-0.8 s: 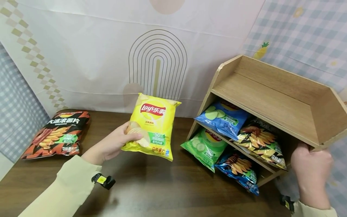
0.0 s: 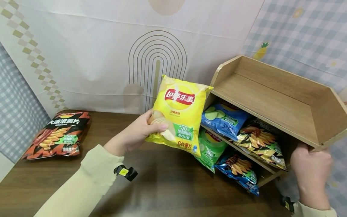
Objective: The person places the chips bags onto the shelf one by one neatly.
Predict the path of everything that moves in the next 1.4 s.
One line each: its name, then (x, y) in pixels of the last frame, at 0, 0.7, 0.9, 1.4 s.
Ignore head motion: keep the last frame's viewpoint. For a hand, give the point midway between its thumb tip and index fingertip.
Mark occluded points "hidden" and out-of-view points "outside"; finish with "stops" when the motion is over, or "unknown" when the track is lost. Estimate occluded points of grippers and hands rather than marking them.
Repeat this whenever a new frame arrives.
yellow Lay's chips bag: (178, 115) (215, 112) (228, 106) (253, 101)
left hand: (169, 120) (201, 115) (214, 111) (236, 103)

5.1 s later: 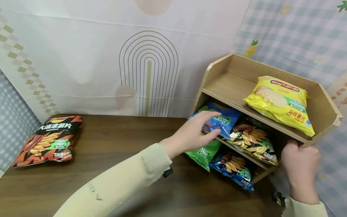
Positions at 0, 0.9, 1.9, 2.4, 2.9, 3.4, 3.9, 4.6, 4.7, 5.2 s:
red and black chips bag: (50, 140) (50, 140) (50, 140) (50, 140) (50, 140) (51, 140) (56, 142) (73, 148) (76, 148) (87, 151)
left hand: (222, 123) (171, 142) (131, 137) (97, 128) (71, 125) (70, 133) (77, 138) (93, 143) (96, 144) (97, 140)

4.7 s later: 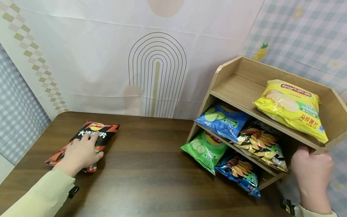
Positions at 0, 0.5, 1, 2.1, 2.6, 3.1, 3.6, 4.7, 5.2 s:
red and black chips bag: (85, 146) (95, 149) (94, 149) (94, 151) (94, 151) (93, 151) (95, 150) (100, 148) (102, 147)
left hand: (103, 142) (104, 139) (91, 145) (87, 156) (90, 154) (87, 150) (89, 152) (92, 148) (94, 149)

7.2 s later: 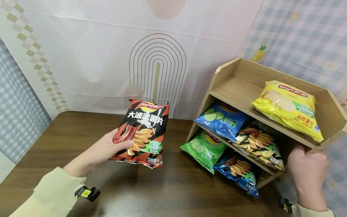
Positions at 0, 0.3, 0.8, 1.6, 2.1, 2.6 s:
red and black chips bag: (142, 133) (152, 128) (176, 126) (232, 88) (239, 74) hidden
left hand: (135, 136) (144, 132) (166, 129) (217, 95) (228, 77) unknown

